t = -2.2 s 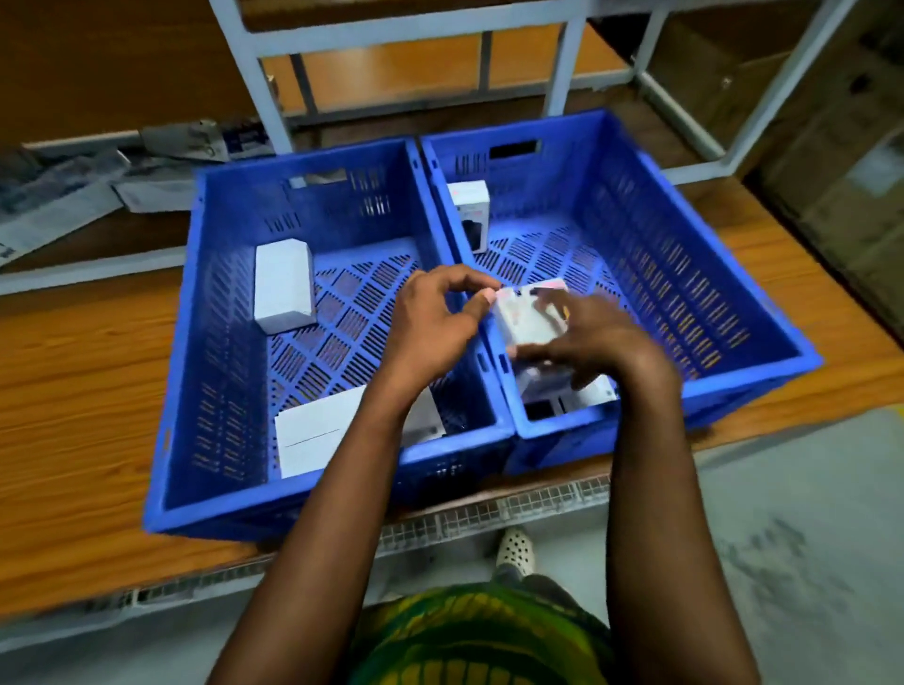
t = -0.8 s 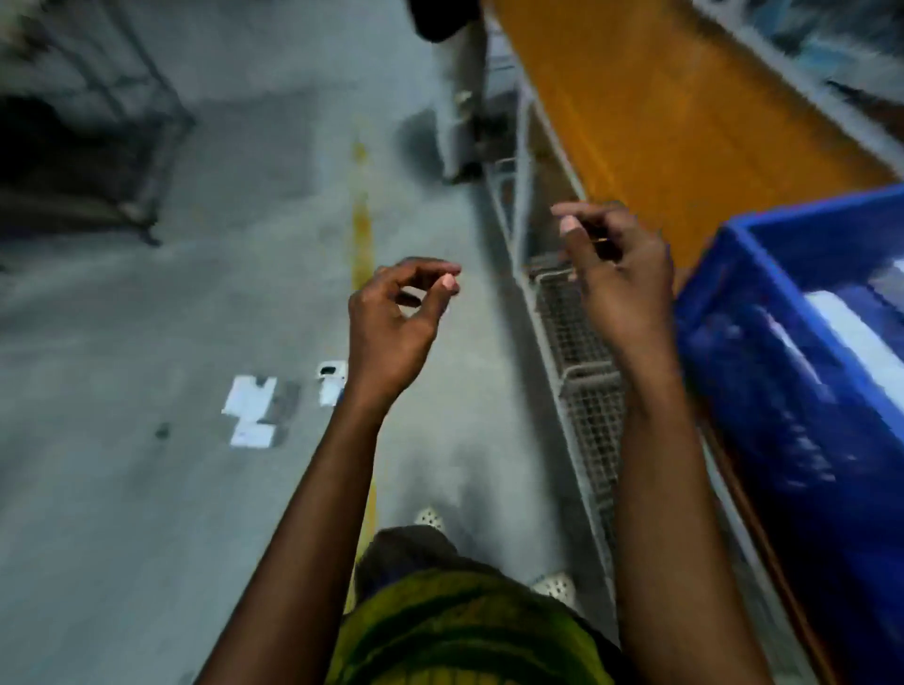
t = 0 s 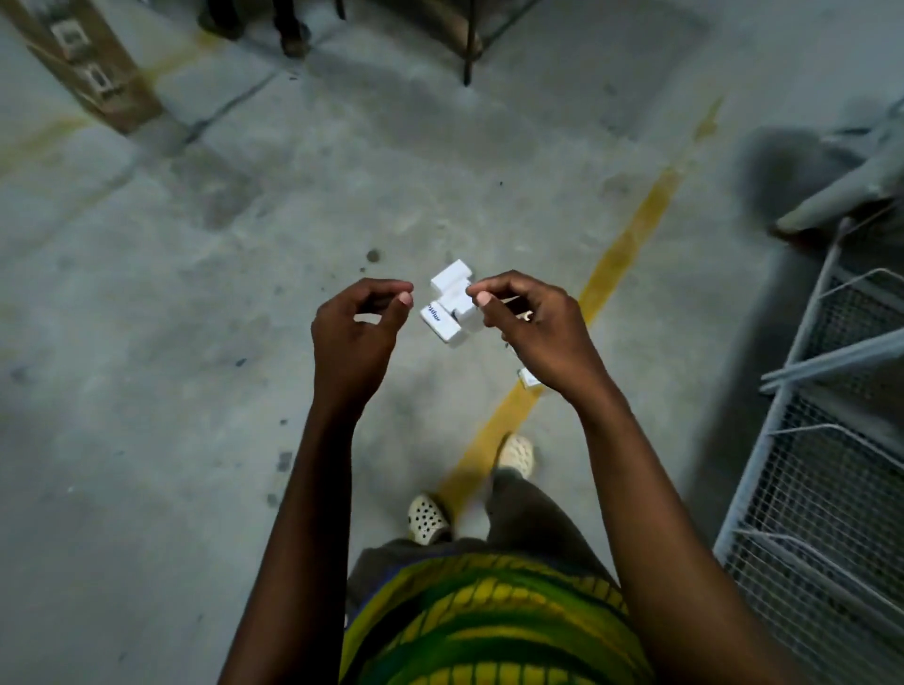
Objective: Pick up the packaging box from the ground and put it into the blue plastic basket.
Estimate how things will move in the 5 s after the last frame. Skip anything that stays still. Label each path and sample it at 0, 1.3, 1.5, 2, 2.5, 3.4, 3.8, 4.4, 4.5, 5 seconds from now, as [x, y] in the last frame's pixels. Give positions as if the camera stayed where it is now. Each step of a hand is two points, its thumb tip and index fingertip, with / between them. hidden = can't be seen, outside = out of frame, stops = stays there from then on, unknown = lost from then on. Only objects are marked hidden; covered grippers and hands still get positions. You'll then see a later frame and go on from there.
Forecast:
white box with blue 'Cro' lettering: [469, 314] [469, 314] [469, 314] [489, 266] [556, 104] [886, 246] outside hidden hidden outside
65W charger box: [526, 340] [526, 340] [530, 336] [516, 294] [607, 139] outside outside hidden hidden hidden
left hand: [405, 297]/[407, 292] [495, 299]/[488, 294] [483, 313]/[476, 293] [496, 262]/[484, 261] [551, 84]/[538, 102] [865, 221]/[847, 226] outside outside unknown
right hand: [483, 295]/[472, 296] [520, 310]/[528, 310] [513, 332]/[535, 339] [519, 286]/[515, 292] [616, 122]/[602, 140] outside outside unknown

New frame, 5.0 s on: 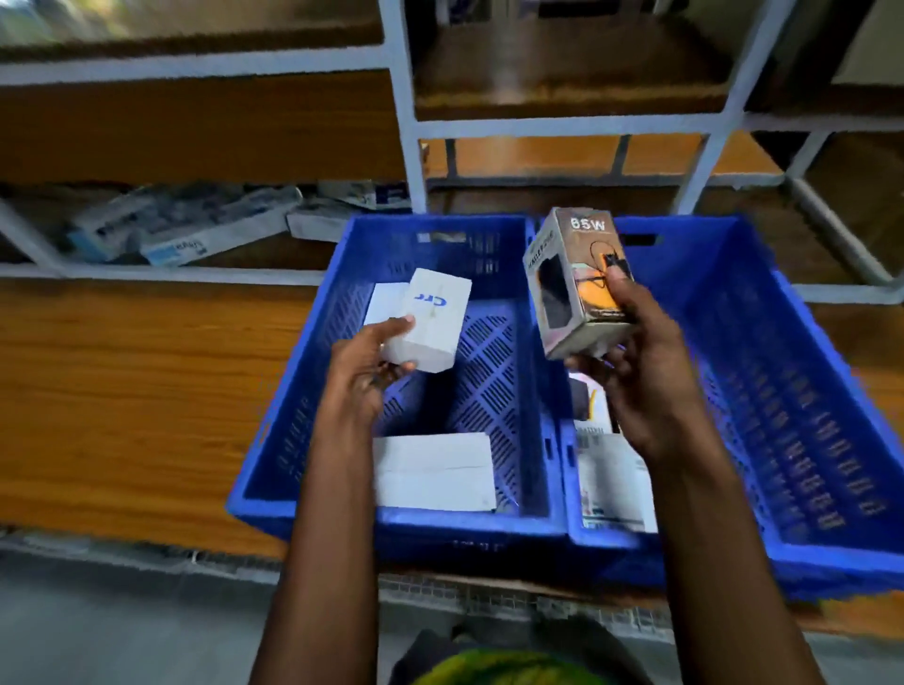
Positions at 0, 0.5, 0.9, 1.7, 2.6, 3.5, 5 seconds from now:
white box with blue 'Cro' lettering: [429, 319] [391, 300] [397, 301] [397, 301] [386, 302] [444, 414] hidden
65W charger box: [579, 282] [549, 252] [615, 310] [605, 342] [597, 397] stops
left hand: [413, 324]/[406, 327] [375, 319]/[370, 319] [549, 287]/[552, 279] [568, 353]/[585, 340] [398, 316]/[400, 324] [416, 399]/[398, 399] unknown
right hand: [607, 279]/[578, 285] [574, 245]/[553, 256] [604, 318]/[643, 272] [577, 362]/[623, 343] [604, 370]/[584, 332] [569, 345]/[568, 323] unknown

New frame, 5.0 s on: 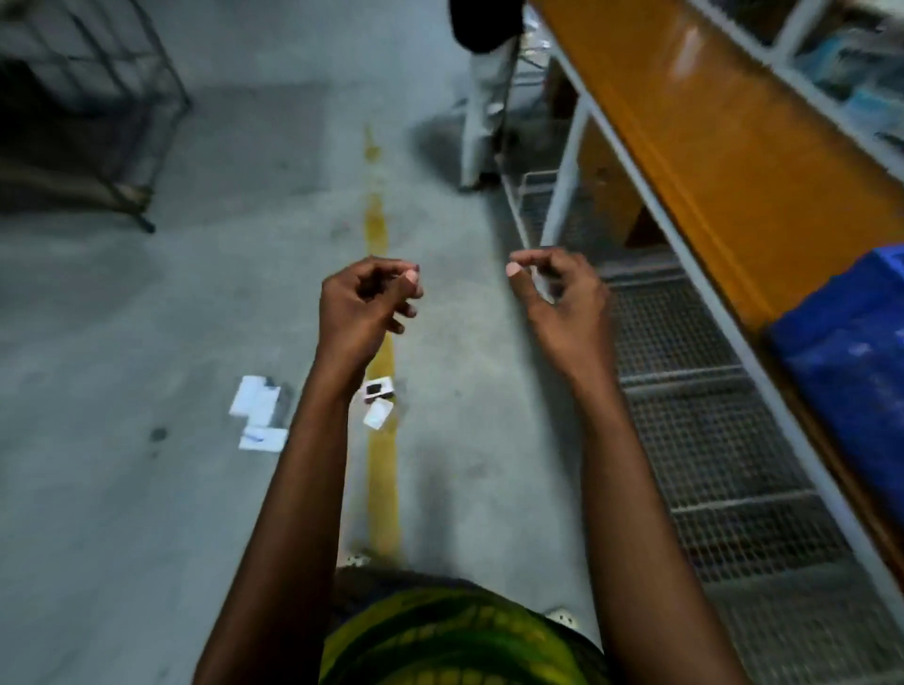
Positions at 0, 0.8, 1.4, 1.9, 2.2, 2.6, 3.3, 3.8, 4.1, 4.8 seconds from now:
white box with blue 'mpto' lettering: [263, 439] [263, 439] [263, 439] [263, 439] [238, 415] [200, 376] [152, 133] [418, 173] [614, 260] outside
white box with blue 'om' lettering: [264, 407] [264, 407] [264, 407] [264, 407] [268, 401] [234, 334] [155, 134] [410, 212] [627, 359] outside
left hand: [411, 280]/[415, 276] [35, 291]/[40, 291] [135, 320]/[138, 323] unknown
right hand: [518, 267]/[514, 261] [83, 293]/[80, 292] [204, 307]/[200, 306] [248, 398]/[269, 385] [250, 410]/[280, 393] [221, 339]/[242, 334] [162, 130]/[172, 136] [435, 229]/[446, 214] [669, 400]/[678, 360] outside

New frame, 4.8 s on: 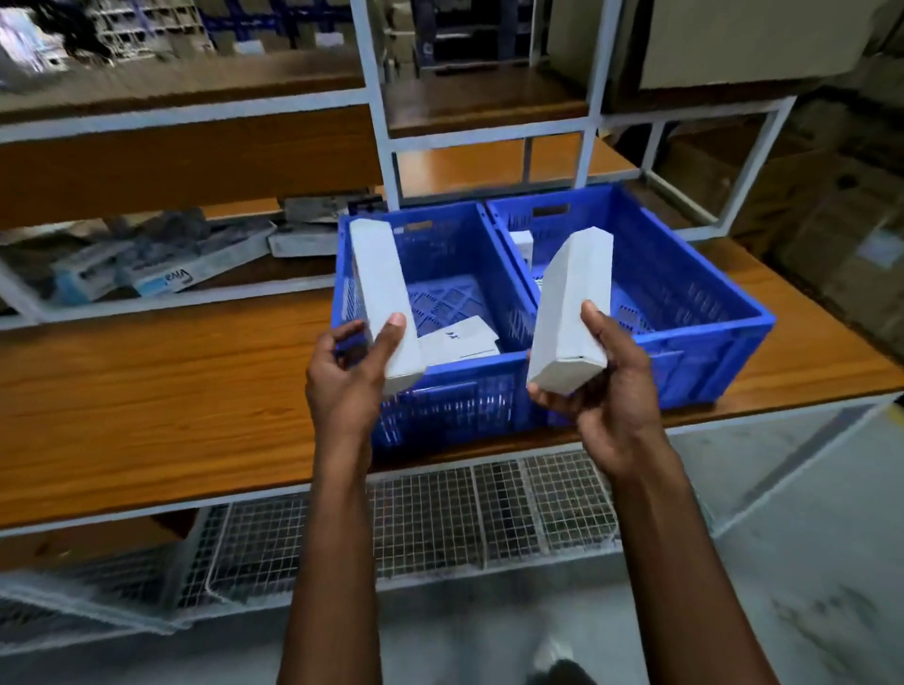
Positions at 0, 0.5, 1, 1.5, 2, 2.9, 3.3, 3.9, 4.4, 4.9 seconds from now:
white box with blue 'mpto' lettering: [386, 304] [433, 335] [441, 349] stops
white box with blue 'om' lettering: [572, 311] [523, 232] [432, 274] [419, 332] [437, 348] stops
left hand: [396, 314]/[367, 321] [412, 365]/[427, 318] [366, 309]/[384, 284] [357, 299]/[365, 285] [390, 296]/[402, 288] [369, 434]/[369, 417] outside unknown
right hand: [579, 309]/[562, 313] [529, 222]/[528, 224] [447, 296]/[445, 243] [440, 331]/[413, 306] [441, 275]/[433, 263] [388, 387]/[377, 385] outside unknown

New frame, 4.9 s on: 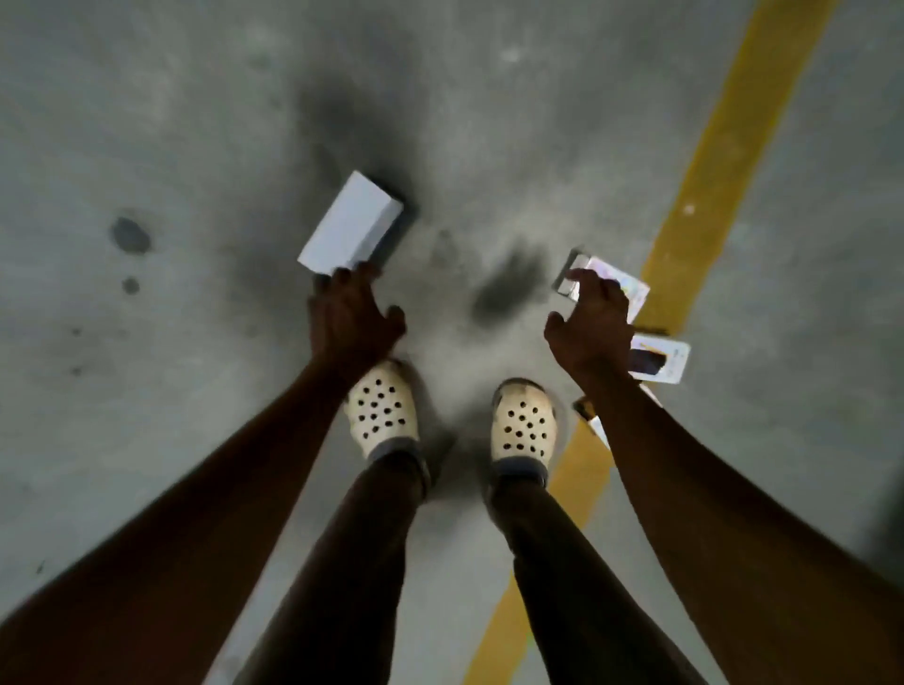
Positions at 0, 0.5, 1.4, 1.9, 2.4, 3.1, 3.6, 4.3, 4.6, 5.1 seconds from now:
plain white box: [350, 226] [369, 231] hidden hidden hidden hidden hidden hidden hidden hidden
65W charger box: [605, 287] [576, 297] hidden hidden hidden hidden hidden hidden hidden hidden
left hand: [397, 315]/[373, 276] [390, 293]/[325, 241] unknown
right hand: [553, 324]/[568, 280] [557, 329]/[603, 287] unknown

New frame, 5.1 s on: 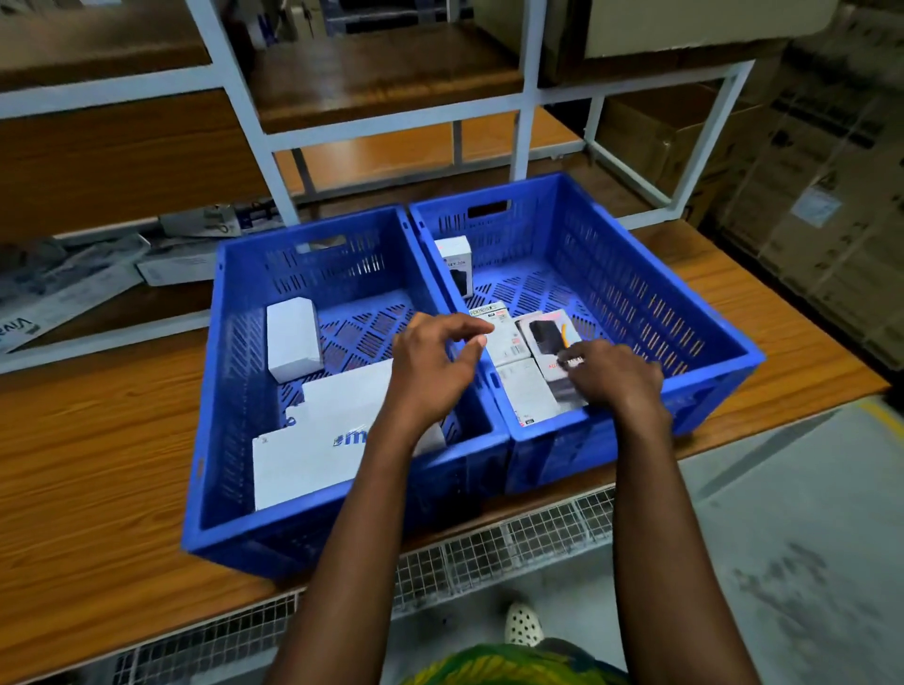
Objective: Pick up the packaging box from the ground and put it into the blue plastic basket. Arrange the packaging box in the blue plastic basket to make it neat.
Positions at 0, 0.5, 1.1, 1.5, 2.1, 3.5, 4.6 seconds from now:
left hand: [482, 340]/[493, 328] [485, 327]/[494, 319] [295, 518]/[296, 497] unknown
right hand: [569, 363]/[559, 351] [597, 324]/[570, 307] [353, 418]/[327, 418] unknown

